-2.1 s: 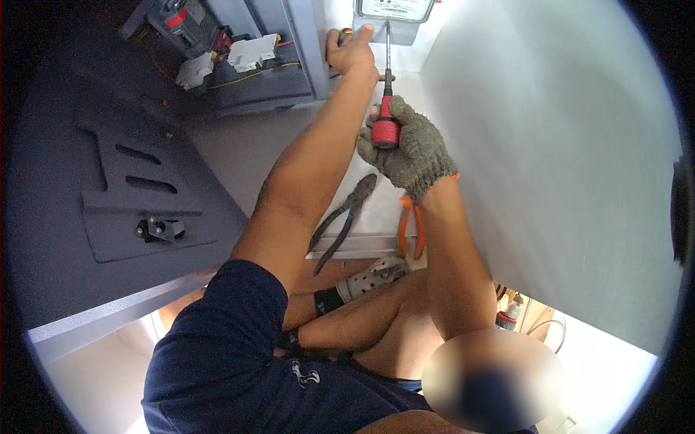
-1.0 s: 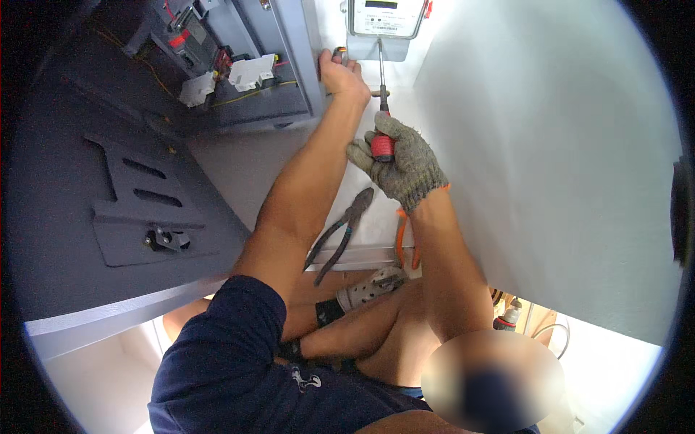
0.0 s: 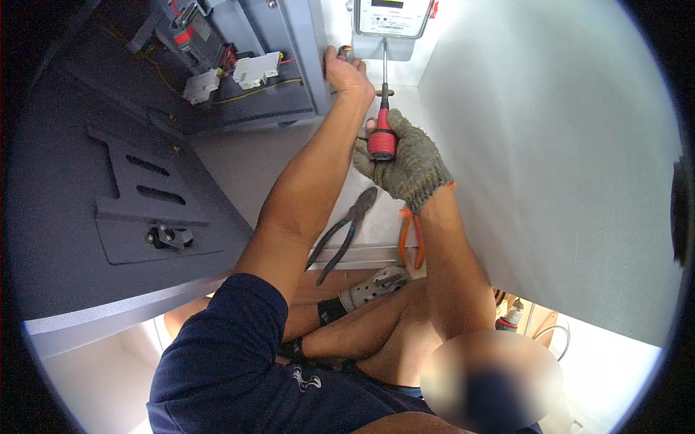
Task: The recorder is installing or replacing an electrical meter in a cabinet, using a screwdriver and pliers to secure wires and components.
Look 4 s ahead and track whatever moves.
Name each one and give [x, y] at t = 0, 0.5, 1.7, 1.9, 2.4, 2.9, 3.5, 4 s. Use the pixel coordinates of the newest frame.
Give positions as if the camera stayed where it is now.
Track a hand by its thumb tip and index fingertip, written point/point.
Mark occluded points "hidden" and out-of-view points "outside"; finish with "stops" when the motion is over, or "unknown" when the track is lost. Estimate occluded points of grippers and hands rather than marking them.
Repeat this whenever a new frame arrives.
red-handled screwdriver: [383, 119] [387, 117] [389, 119] [389, 118] [389, 114] [402, 112] [403, 101] [410, 102]
gray sheathed cable: [344, 53] [345, 52] [346, 54] [345, 54] [329, 57] [330, 69] stops
left hand: [332, 47]/[336, 50] [332, 46]/[336, 49] [330, 46]/[335, 50] [328, 45]/[336, 48] [340, 43]/[344, 47] [401, 75]/[411, 85] [410, 76]/[415, 84] [408, 75]/[418, 82]
right hand: [391, 112]/[380, 121] [392, 111]/[385, 122] [393, 110]/[382, 125] [394, 109]/[385, 122] [403, 110]/[382, 121] [391, 131]/[417, 105] [401, 115]/[405, 113] [410, 109]/[414, 108]

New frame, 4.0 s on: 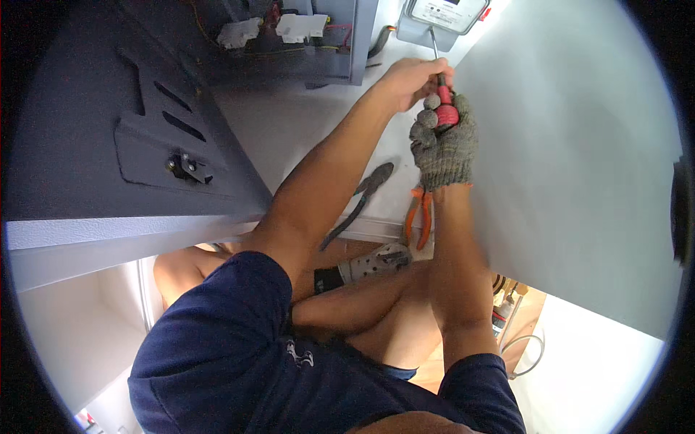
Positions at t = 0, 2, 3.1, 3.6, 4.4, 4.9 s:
red-handled screwdriver: [443, 91] [448, 94] [434, 92] [428, 95] [443, 90] [417, 79]
left hand: [446, 67]/[452, 76] [449, 70]/[455, 78] [404, 68]/[415, 75] [436, 67]/[447, 78] [407, 73]/[410, 78] [301, 58]/[302, 55]
right hand: [445, 96]/[447, 98] [440, 99]/[450, 99] [443, 90]/[432, 97] [429, 96]/[435, 88] [440, 97]/[447, 98] [411, 87]/[412, 94]

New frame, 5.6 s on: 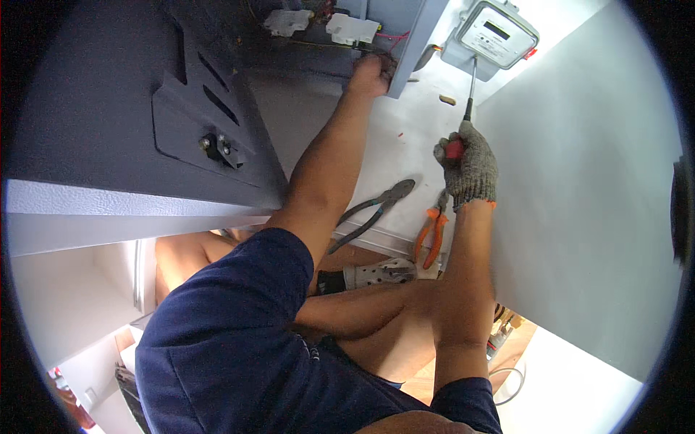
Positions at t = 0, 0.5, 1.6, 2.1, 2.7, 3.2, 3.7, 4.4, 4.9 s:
red-handled screwdriver: [467, 118] [467, 113] [470, 126] [403, 185] [403, 185] [403, 185] hidden hidden hidden
left hand: [382, 54]/[386, 51] [382, 54]/[382, 52] [385, 51]/[395, 51] [375, 53]/[380, 49] [375, 54]/[379, 52] [379, 52]/[390, 52] [376, 49]/[383, 52] [370, 62]/[362, 56] [374, 69]/[365, 68]
right hand: [465, 123]/[460, 130] [470, 117]/[462, 123] [467, 128]/[459, 133] [428, 104]/[427, 106] [407, 63]/[408, 76] [411, 65]/[408, 75] [405, 71]/[404, 77] [404, 66]/[400, 72] [417, 49]/[416, 62]

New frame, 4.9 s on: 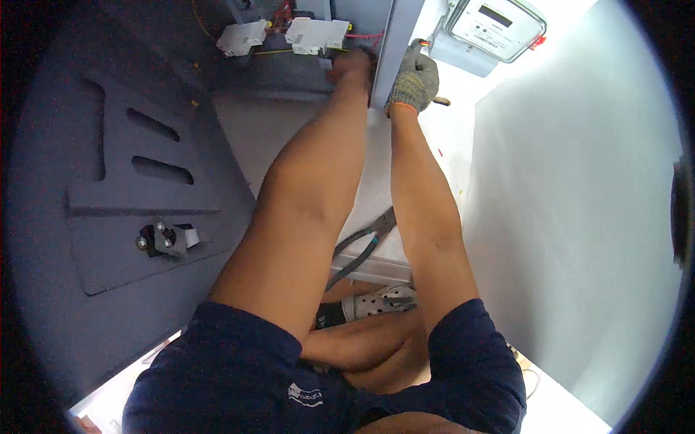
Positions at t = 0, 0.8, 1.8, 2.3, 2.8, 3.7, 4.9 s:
left hand: [359, 70]/[348, 69] [367, 62]/[361, 60] [361, 50]/[351, 51] [372, 55]/[363, 53] [358, 44]/[358, 44] [365, 55]/[343, 51] [359, 73]/[344, 61]
right hand: [402, 46]/[403, 60] [414, 45]/[419, 60] [384, 69]/[383, 78] [388, 76]/[389, 81] [383, 68]/[385, 79] [382, 69]/[388, 77] [380, 76]/[384, 71]

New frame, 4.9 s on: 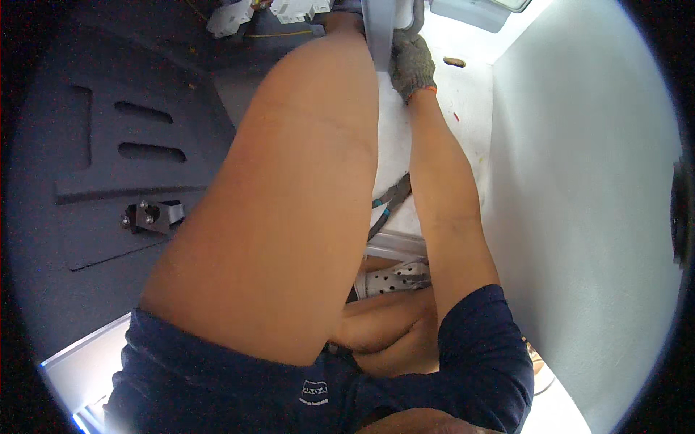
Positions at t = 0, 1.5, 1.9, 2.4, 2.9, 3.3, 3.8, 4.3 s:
gray sheathed cable: [417, 18] [423, 7] [423, 5] [422, 2] [421, 18] [412, 14] stops
left hand: [371, 41]/[355, 31] [369, 30]/[362, 25] [370, 28]/[362, 23] [367, 31]/[364, 27] [374, 28]/[367, 22] [351, 34]/[347, 30] [368, 57]/[367, 42] [380, 170]/[383, 150]
right hand: [393, 43]/[397, 38] [411, 5]/[419, 18] [415, 5]/[422, 13] outside/[415, 12] [411, 34]/[421, 41] [394, 29]/[396, 40] [400, 48]/[404, 54] [424, 193]/[443, 164]

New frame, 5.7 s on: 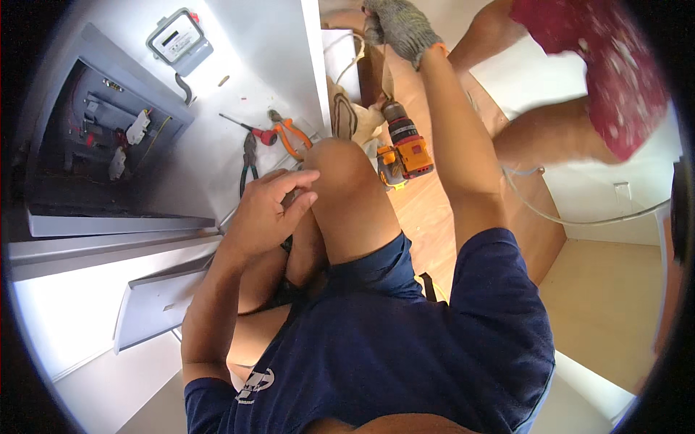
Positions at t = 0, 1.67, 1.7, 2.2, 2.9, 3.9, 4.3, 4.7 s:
yellow and red cordless drill: [406, 150] [457, 137] [456, 138] [461, 135] stops
translucent white plastic bag: hidden [376, 158] [376, 158] [370, 145] [393, 175] [409, 168] stops
left hand: [314, 196]/[317, 175] [277, 188]/[276, 187] [274, 187]/[273, 186] [364, 137]/[361, 137] [370, 165]/[369, 163] [391, 170]/[395, 156] [378, 180]/[375, 170] [399, 158]/[397, 154]
right hand: [370, 24]/[376, 31] [438, 138]/[446, 132] [436, 138]/[444, 131] [372, 173]/[376, 156] [436, 181]/[442, 172] [465, 194]/[472, 180] [415, 163]/[417, 147] [412, 173]/[413, 162]

